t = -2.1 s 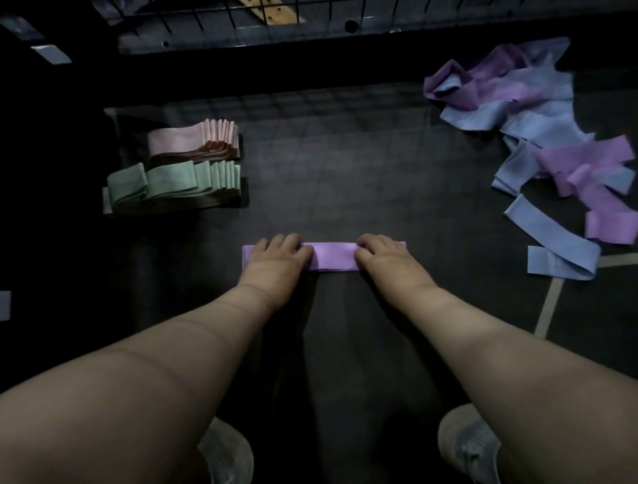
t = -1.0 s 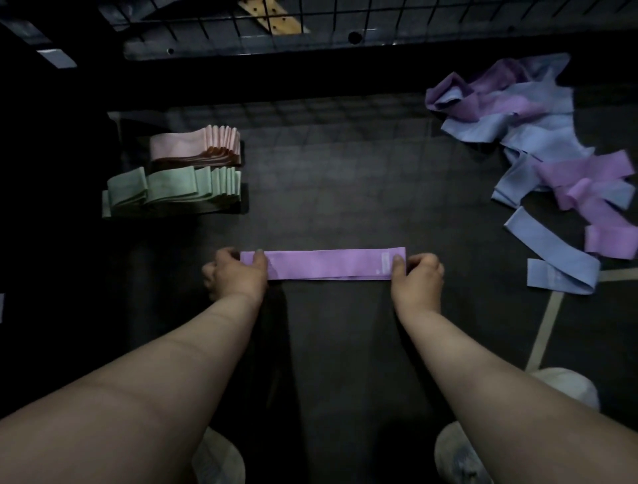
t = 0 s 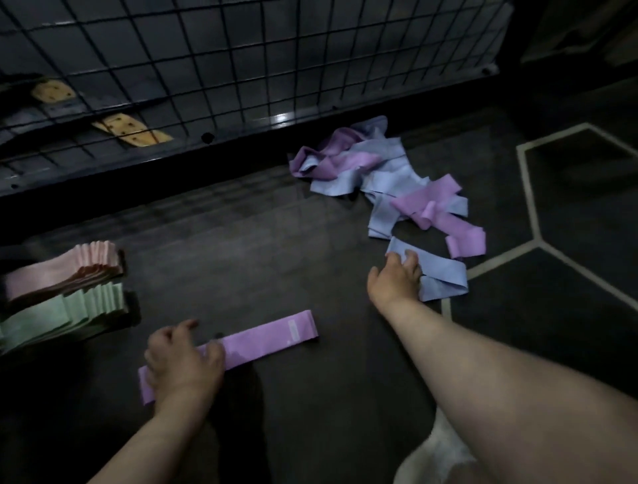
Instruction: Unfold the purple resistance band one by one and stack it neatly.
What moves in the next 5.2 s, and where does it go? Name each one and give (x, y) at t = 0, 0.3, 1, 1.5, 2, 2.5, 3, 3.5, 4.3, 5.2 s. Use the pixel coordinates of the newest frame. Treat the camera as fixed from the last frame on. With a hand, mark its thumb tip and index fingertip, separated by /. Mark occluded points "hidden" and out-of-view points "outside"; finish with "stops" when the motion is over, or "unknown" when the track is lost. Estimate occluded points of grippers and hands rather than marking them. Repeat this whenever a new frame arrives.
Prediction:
purple resistance band: (426, 199) (426, 199) (414, 209) (386, 205) hidden hidden (88, 124) hidden hidden hidden
left hand: (215, 343)/(192, 329) (317, 302)/(307, 279) (378, 238)/(382, 209) (371, 182)/(370, 174) unknown
right hand: (377, 268)/(389, 257) (421, 238)/(413, 220) (421, 193)/(413, 178) (405, 185)/(348, 139) unknown

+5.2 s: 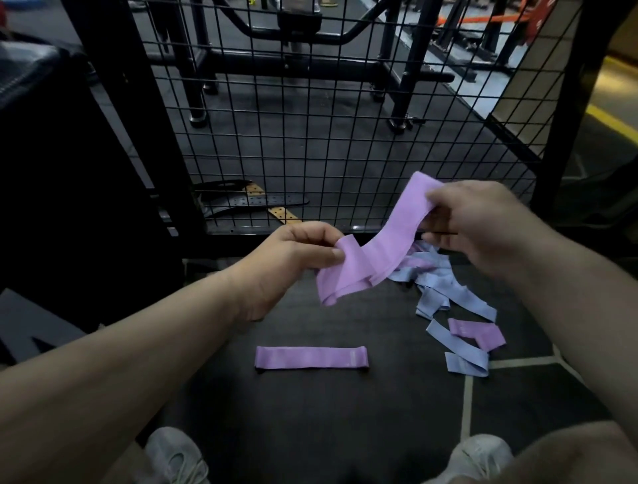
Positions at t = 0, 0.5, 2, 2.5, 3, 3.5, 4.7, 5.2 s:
purple resistance band: (381, 251) (336, 295) (341, 289) (349, 290) (339, 307) (311, 348) (313, 356) (314, 356)
left hand: (342, 262)/(349, 258) (344, 256)/(348, 257) (348, 253)/(344, 252) (353, 263)/(352, 250) (282, 330)/(275, 330) (260, 345)/(254, 340) (279, 365)/(281, 345) (301, 358)/(305, 339)
right hand: (428, 196)/(422, 199) (349, 253)/(360, 256) (383, 214)/(368, 206) (358, 228)/(359, 235) (404, 269)/(405, 274) (363, 340)/(366, 344) (344, 368)/(340, 343) (328, 364)/(326, 348)

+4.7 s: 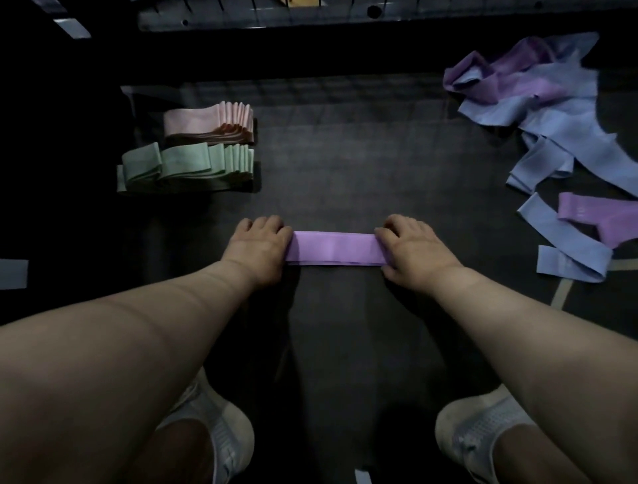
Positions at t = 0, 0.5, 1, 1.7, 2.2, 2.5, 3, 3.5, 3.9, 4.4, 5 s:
left hand: (286, 258)/(289, 229) (317, 249)/(325, 221) (273, 235)/(246, 215) (309, 260)/(311, 241) (298, 252)/(293, 242) (327, 260)/(328, 223) (330, 258)/(332, 226) (277, 237)/(268, 217) (259, 239)/(254, 228) (293, 272)/(290, 232) (307, 262)/(297, 237)
right hand: (381, 266)/(377, 229) (358, 260)/(356, 236) (406, 247)/(423, 242) (362, 273)/(360, 256) (382, 254)/(388, 239) (364, 265)/(358, 225) (356, 259)/(353, 222) (403, 245)/(419, 236) (411, 250)/(415, 252) (380, 277)/(384, 236) (413, 238)/(424, 216)

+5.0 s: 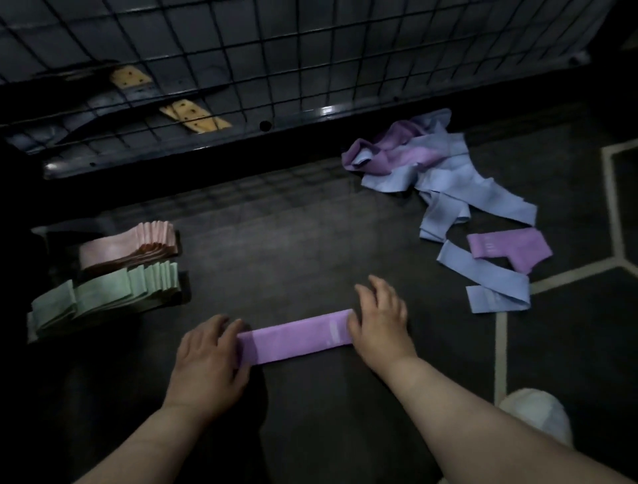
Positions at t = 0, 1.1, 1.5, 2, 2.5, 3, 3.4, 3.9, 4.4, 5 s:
purple resistance band: (512, 245) (435, 247) (403, 238) (211, 192) outside (42, 231) (35, 146) (39, 227) (160, 315) (238, 245)
left hand: (248, 367)/(237, 339) (446, 205)/(452, 225) (414, 198)/(415, 202) outside unknown
right hand: (352, 312)/(358, 286) (425, 245)/(437, 222) (402, 212)/(394, 212) (282, 353)/(299, 290) unknown

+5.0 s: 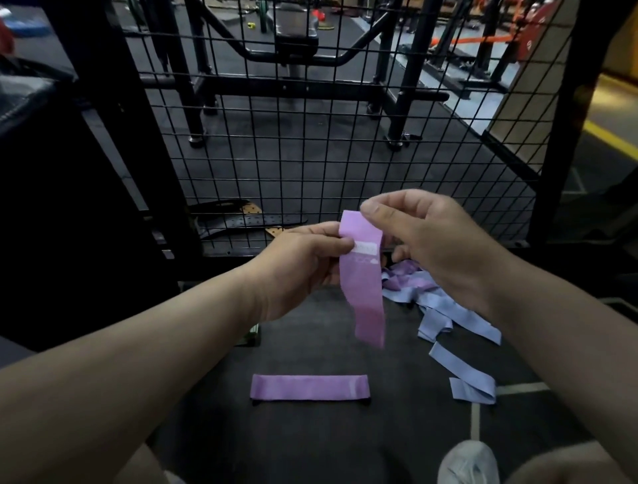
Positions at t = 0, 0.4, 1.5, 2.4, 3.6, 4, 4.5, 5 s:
purple resistance band: (363, 277) (347, 297) (345, 283) (308, 324) (313, 389) stops
left hand: (347, 249)/(365, 240) (363, 250)/(367, 256) (360, 279)/(370, 278) (217, 324)/(214, 320) (255, 377)/(251, 372) (275, 390)/(283, 364) (279, 397)/(278, 367) (254, 384)/(254, 382)
right hand: (364, 208)/(363, 214) (362, 207)/(357, 236) (377, 216)/(372, 223) (403, 332)/(404, 339) (359, 384)/(366, 381) (345, 410)/(338, 367) (348, 387)/(354, 362) (364, 382)/(368, 380)

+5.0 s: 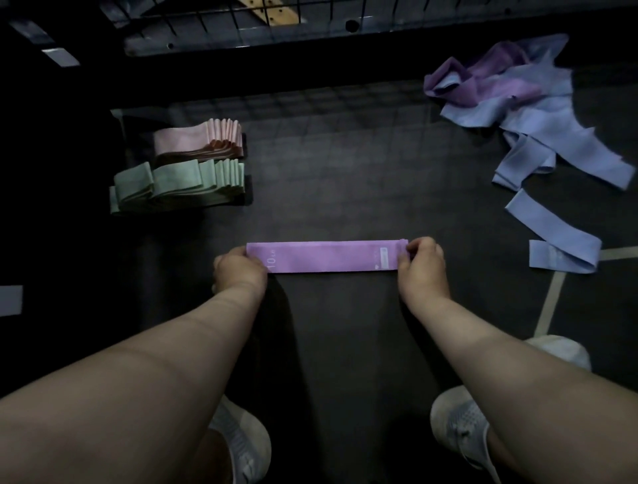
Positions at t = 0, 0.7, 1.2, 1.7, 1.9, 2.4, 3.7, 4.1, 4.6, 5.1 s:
purple resistance band: (481, 80) (481, 80) (481, 80) (481, 80) (481, 80) (481, 80) outside outside outside outside
light blue resistance band: (448, 81) (448, 81) (448, 81) (448, 81) (448, 81) (448, 81) (448, 81) (445, 62) (395, 128) (381, 103)
left hand: (250, 254)/(252, 249) (273, 250)/(255, 220) (255, 252)/(230, 239) (363, 124)/(345, 149) (524, 9)/(496, 38) (450, 49)/(448, 58) (431, 67)/(428, 49) (455, 57)/(431, 2) (411, 79)/(411, 65) (394, 35)/(401, 26)
right hand: (403, 249)/(409, 247) (390, 250)/(411, 231) (402, 242)/(423, 242) (489, 184)/(484, 186) outside (499, 88)/(485, 79) outside outside outside outside

